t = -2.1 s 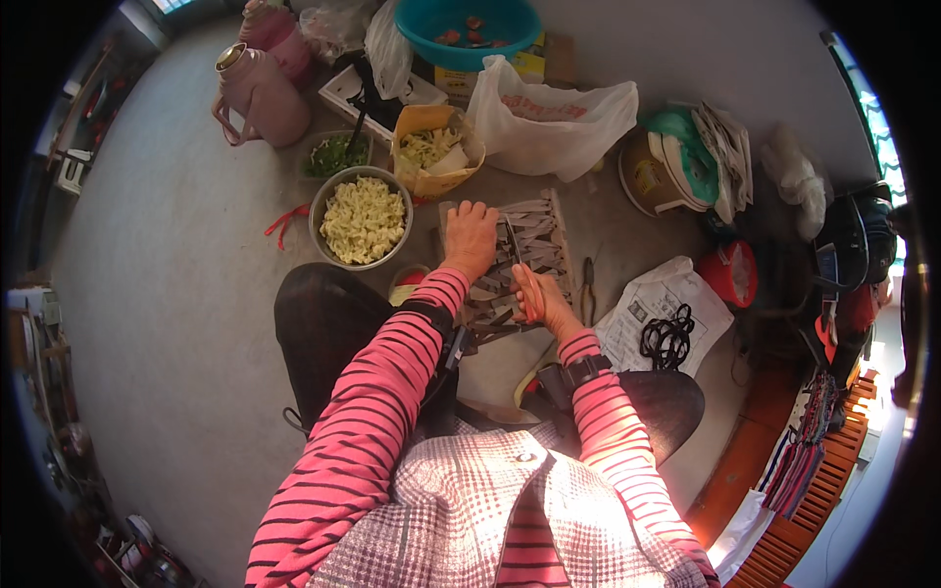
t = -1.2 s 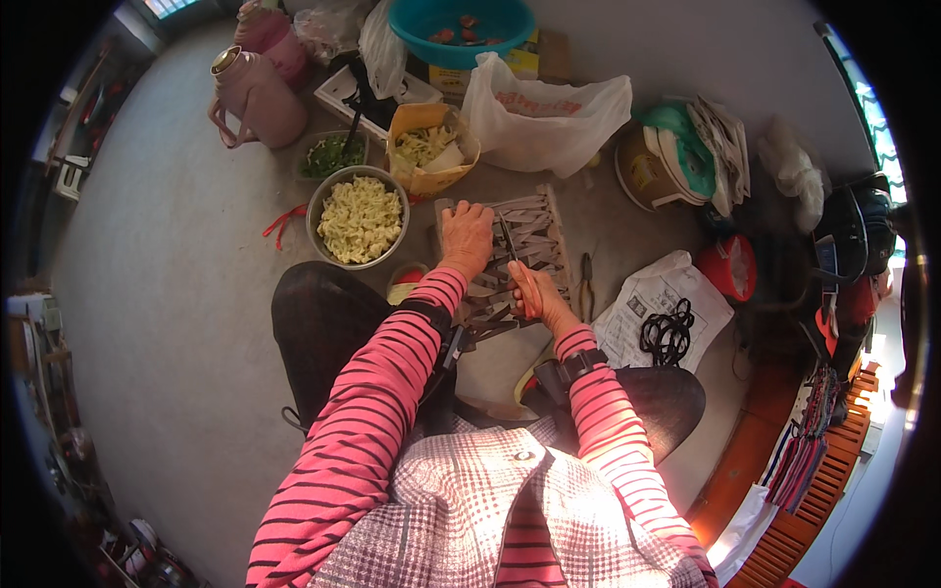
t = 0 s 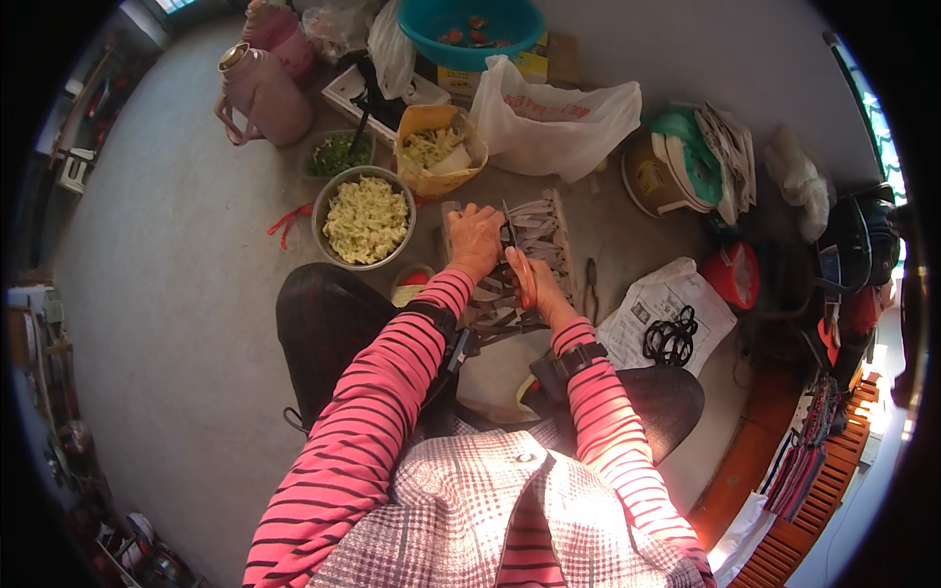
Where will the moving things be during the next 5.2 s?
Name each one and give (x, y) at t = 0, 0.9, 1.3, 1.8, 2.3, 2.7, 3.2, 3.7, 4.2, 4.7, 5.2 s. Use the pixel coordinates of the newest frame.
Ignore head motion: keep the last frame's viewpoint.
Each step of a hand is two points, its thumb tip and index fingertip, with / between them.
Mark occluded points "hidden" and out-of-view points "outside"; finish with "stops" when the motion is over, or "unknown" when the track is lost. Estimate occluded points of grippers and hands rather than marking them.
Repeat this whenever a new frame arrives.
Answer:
left hand: (494, 233)/(498, 228) (492, 227)/(493, 213) (492, 221)/(495, 211) (491, 216)/(493, 211) (494, 220)/(494, 210) (494, 219)/(493, 214) (490, 219)/(493, 215) (492, 215)/(490, 213) (488, 211)/(485, 196) (488, 212)/(486, 209) (488, 219)/(489, 210)

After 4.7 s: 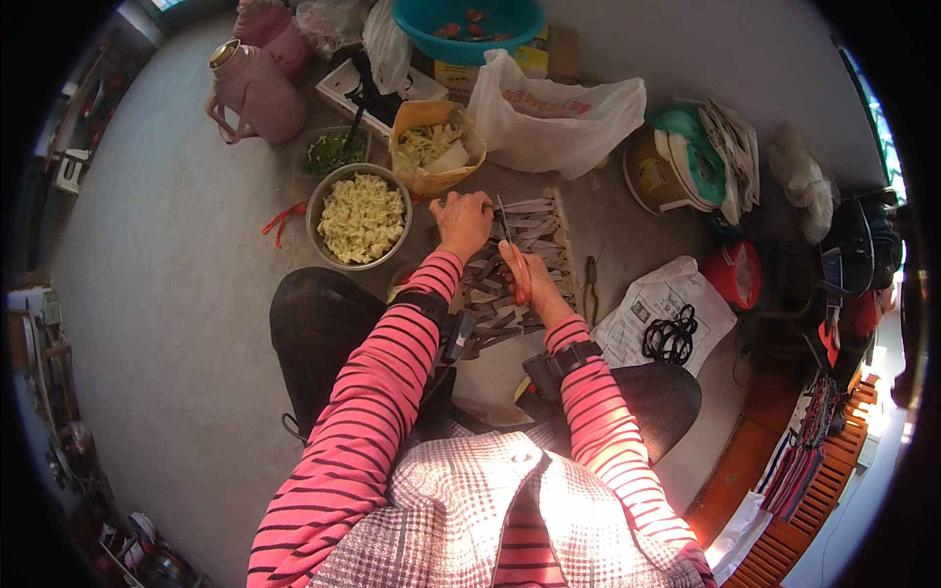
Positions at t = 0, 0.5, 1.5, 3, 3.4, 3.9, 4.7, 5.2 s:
orange-handled scissors: (512, 248) (511, 249) (509, 247) (588, 271) (577, 299) (560, 315) (561, 305) (571, 288)
wooden folding stool with gray straps: (504, 263) (504, 263) (504, 263) (504, 263) (505, 281) (512, 276) (542, 288) (555, 308)
left hand: (486, 211)/(484, 207) (486, 218)/(487, 208) (489, 215)/(487, 211) (446, 223)/(446, 226) (429, 276)/(424, 271) (432, 308)/(433, 295) (482, 266)/(461, 269) (496, 241)/(474, 239)
right hand: (502, 237)/(505, 275) (501, 238)/(502, 274) (498, 239)/(506, 277) (576, 267)/(576, 291) (567, 302)/(577, 308) (559, 323)/(565, 328) (560, 316)/(565, 314) (570, 302)/(572, 299)

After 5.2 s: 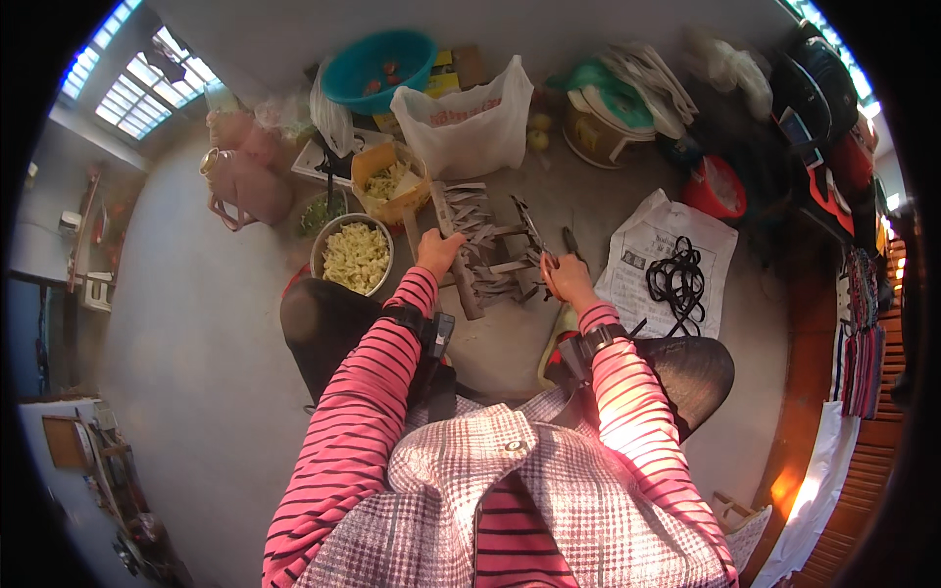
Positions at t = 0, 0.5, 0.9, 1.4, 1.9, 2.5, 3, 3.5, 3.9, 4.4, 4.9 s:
orange-handled scissors: (544, 254) (554, 263) (575, 259) (588, 242) (553, 229) (545, 244) (535, 246) (547, 246) (558, 246) (562, 256) (556, 273)
left hand: (461, 236)/(446, 243) (451, 221)/(438, 231) (445, 197)/(450, 209) (440, 195)/(442, 204) (480, 232)/(481, 234) (503, 258)/(506, 240) (507, 252)/(497, 250) (504, 250)/(505, 246) (487, 266)/(484, 275) (513, 264)/(510, 288) (516, 274)/(504, 279)
right hand: (546, 265)/(550, 264) (554, 269)/(558, 272) (567, 266)/(573, 277) (567, 249)/(573, 251) (545, 250)/(558, 241) (528, 267)/(556, 255) (516, 280)/(550, 253) (528, 276)/(558, 254) (536, 272)/(565, 260) (538, 267)/(560, 274) (531, 282)/(552, 290)

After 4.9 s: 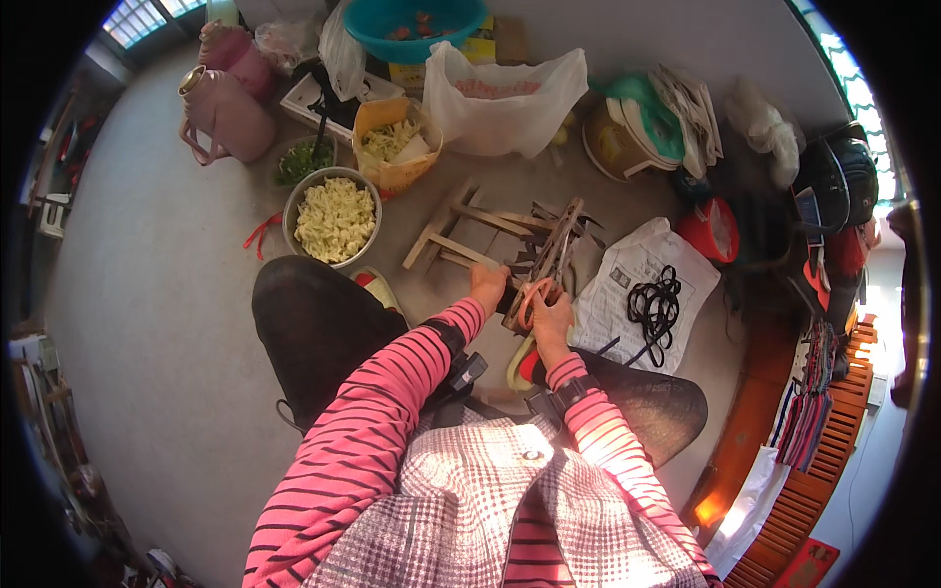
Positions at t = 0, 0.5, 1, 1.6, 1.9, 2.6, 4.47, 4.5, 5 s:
orange-handled scissors: (553, 282) (546, 295) (602, 273) (716, 343) (718, 392) (668, 391) (616, 434) (613, 430) (592, 407)
wooden folding stool with gray straps: (496, 250) (479, 251) (505, 246) (543, 254) (550, 300) (565, 292) (568, 315) stops
left hand: (507, 271)/(492, 272) (485, 272)/(460, 271) (503, 269)/(477, 265) (519, 267)/(487, 254) (512, 324)/(482, 305) (527, 333)/(502, 300) (533, 423)/(543, 393) stops
right hand: (527, 287)/(544, 298) (529, 300)/(530, 312) (588, 277)/(584, 287) (688, 355)/(686, 357) (684, 406)/(694, 392) (667, 396)/(656, 393) (610, 459)/(630, 443) (606, 455)/(625, 439) (593, 430)/(604, 420)

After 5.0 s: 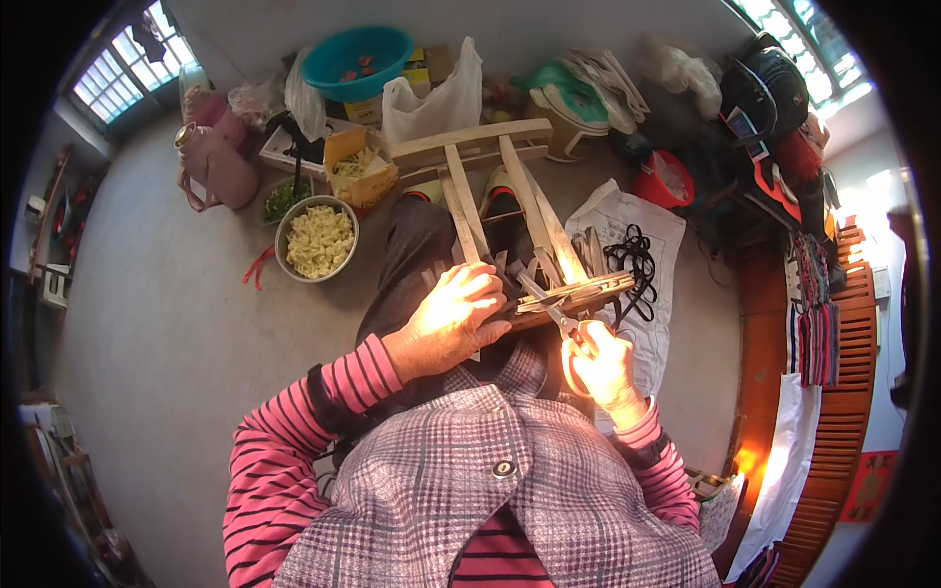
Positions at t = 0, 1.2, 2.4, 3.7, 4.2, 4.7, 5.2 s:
orange-handled scissors: (566, 325) (556, 320) (635, 343) (633, 343) (641, 342) (623, 342) (585, 341)
wooden folding stool with gray straps: (500, 228) (503, 227) (511, 227) (509, 225) (507, 225) (520, 226) (519, 223)
left hand: (504, 331)/(503, 305) (504, 333)/(500, 310) (536, 310)/(521, 299) (539, 330)/(520, 309) stops
right hand: (574, 347)/(581, 334) (556, 344)/(561, 331) (643, 370)/(649, 356) (641, 371)/(642, 363) (658, 367)/(659, 359) (623, 366)/(625, 358) (579, 353)/(591, 340)

